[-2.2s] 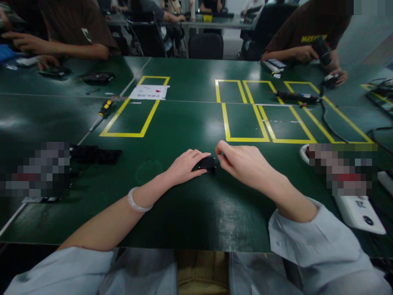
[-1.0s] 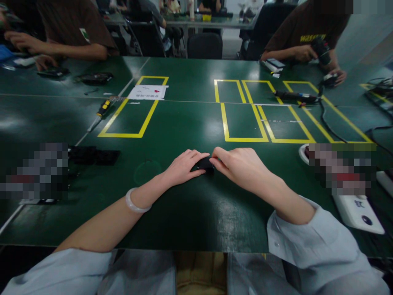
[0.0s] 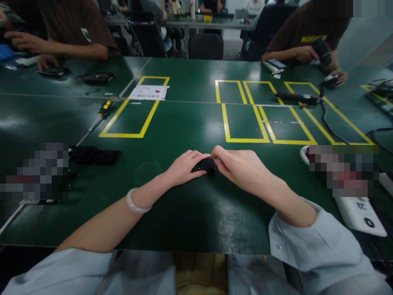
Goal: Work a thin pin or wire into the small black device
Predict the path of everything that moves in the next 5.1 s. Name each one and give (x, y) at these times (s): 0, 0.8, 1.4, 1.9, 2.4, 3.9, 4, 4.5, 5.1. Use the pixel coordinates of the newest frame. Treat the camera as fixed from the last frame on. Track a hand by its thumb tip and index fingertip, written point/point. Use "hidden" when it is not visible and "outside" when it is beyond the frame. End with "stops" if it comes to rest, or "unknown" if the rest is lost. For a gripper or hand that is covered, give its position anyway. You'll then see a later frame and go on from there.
right hand: (217, 160)/(216, 160) (216, 162)/(217, 161) (217, 161)/(216, 160) (218, 162)/(217, 161) (213, 165)/(217, 163) (212, 167)/(216, 163) (212, 167)/(217, 163) (217, 163)/(218, 164) (217, 164)/(218, 164)

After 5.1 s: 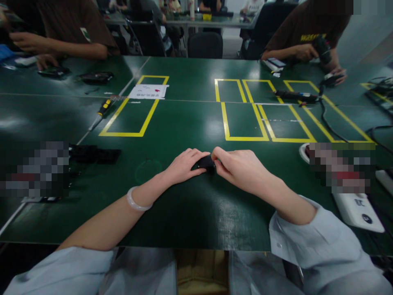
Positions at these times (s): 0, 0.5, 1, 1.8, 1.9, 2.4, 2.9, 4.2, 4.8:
right hand: (216, 162)/(217, 162) (216, 162)/(216, 162) (216, 163)/(217, 163) (223, 160)/(222, 159) (221, 160)/(223, 159) (221, 160)/(225, 160) (223, 160)/(223, 157) stops

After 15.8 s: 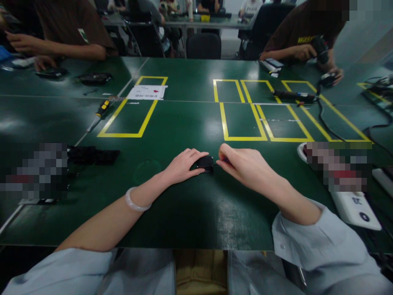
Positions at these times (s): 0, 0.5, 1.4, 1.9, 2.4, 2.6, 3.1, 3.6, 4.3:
thin metal pin: (217, 161) (218, 158) (210, 153) stops
right hand: (220, 161)/(222, 160) (222, 158)/(224, 157) (212, 150)/(214, 149) (214, 155)/(215, 152) (215, 153)/(215, 151) (214, 154)/(216, 152) (214, 154)/(217, 152) (213, 153)/(217, 151) (216, 152)/(217, 150)

